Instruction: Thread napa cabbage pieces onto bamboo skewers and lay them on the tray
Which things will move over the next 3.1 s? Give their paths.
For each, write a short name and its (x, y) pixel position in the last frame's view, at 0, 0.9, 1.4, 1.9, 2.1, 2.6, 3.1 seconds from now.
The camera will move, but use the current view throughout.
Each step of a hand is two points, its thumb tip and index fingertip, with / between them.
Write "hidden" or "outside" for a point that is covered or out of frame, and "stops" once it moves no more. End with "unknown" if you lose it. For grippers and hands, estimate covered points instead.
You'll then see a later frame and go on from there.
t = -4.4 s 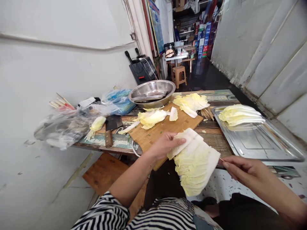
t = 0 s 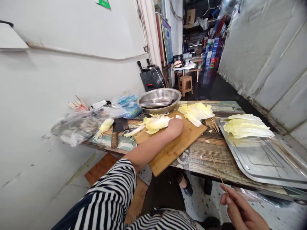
bamboo skewer: (221, 178) (214, 181) (217, 171) (216, 170) (217, 170) (217, 171) (220, 175)
narrow pale cabbage piece: (178, 118) (179, 132) (191, 164) stops
left hand: (178, 125)/(179, 126) (174, 132)/(176, 134) (197, 154)/(194, 155) (198, 155)/(195, 157) (198, 156)/(197, 157) (199, 156)/(197, 159) (202, 160)/(202, 164)
right hand: (227, 201)/(221, 187) (218, 187)/(212, 181) (232, 190)/(222, 173) (235, 196)/(224, 174) (236, 196)/(225, 174) (238, 198)/(227, 175) (242, 200)/(230, 180)

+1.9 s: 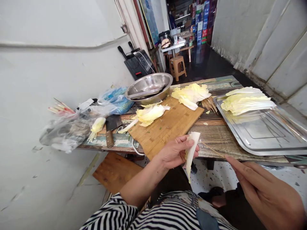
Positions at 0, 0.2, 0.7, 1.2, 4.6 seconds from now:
narrow pale cabbage piece: (191, 152) (191, 152) (191, 151) (194, 150) (219, 157)
left hand: (195, 142)/(193, 143) (196, 142)/(195, 143) (196, 142)/(196, 145) (200, 146)/(201, 148) (161, 120)/(161, 116)
right hand: (238, 174)/(225, 156) (238, 174)/(226, 156) (240, 176)/(228, 157) (245, 177)/(232, 162) (236, 169)/(232, 165)

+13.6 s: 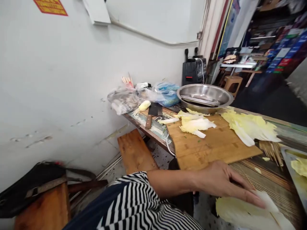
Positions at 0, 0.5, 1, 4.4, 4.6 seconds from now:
bamboo skewer: hidden (267, 210) (268, 222) (270, 209) (271, 214)
narrow pale cabbage piece: hidden (261, 220) (292, 223) (266, 228) outside
white-stemmed cabbage piece: hidden (257, 198) (272, 190) (255, 205) (254, 208)
yellow-edged cabbage piece: (199, 125) (199, 125) (199, 125) (208, 130) (233, 176)

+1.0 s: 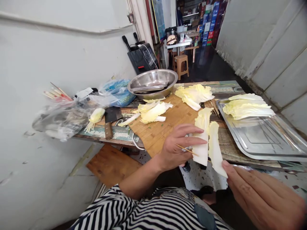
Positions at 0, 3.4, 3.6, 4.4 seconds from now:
bamboo skewer: (206, 158) (210, 148) (212, 150) (212, 151)
narrow pale cabbage piece: (216, 149) (211, 161) (212, 164) (213, 166)
white-stemmed cabbage piece: (202, 135) (203, 151) (203, 153) (204, 155)
yellow-edged cabbage piece: (157, 111) (157, 112) (181, 140) (181, 143)
left hand: (205, 154)/(208, 145) (160, 105)/(161, 108) (188, 129)/(184, 133) (190, 130)/(188, 136)
right hand: (233, 188)/(225, 170) (227, 167)/(221, 164) (229, 168)/(222, 164) (227, 170)/(224, 165)

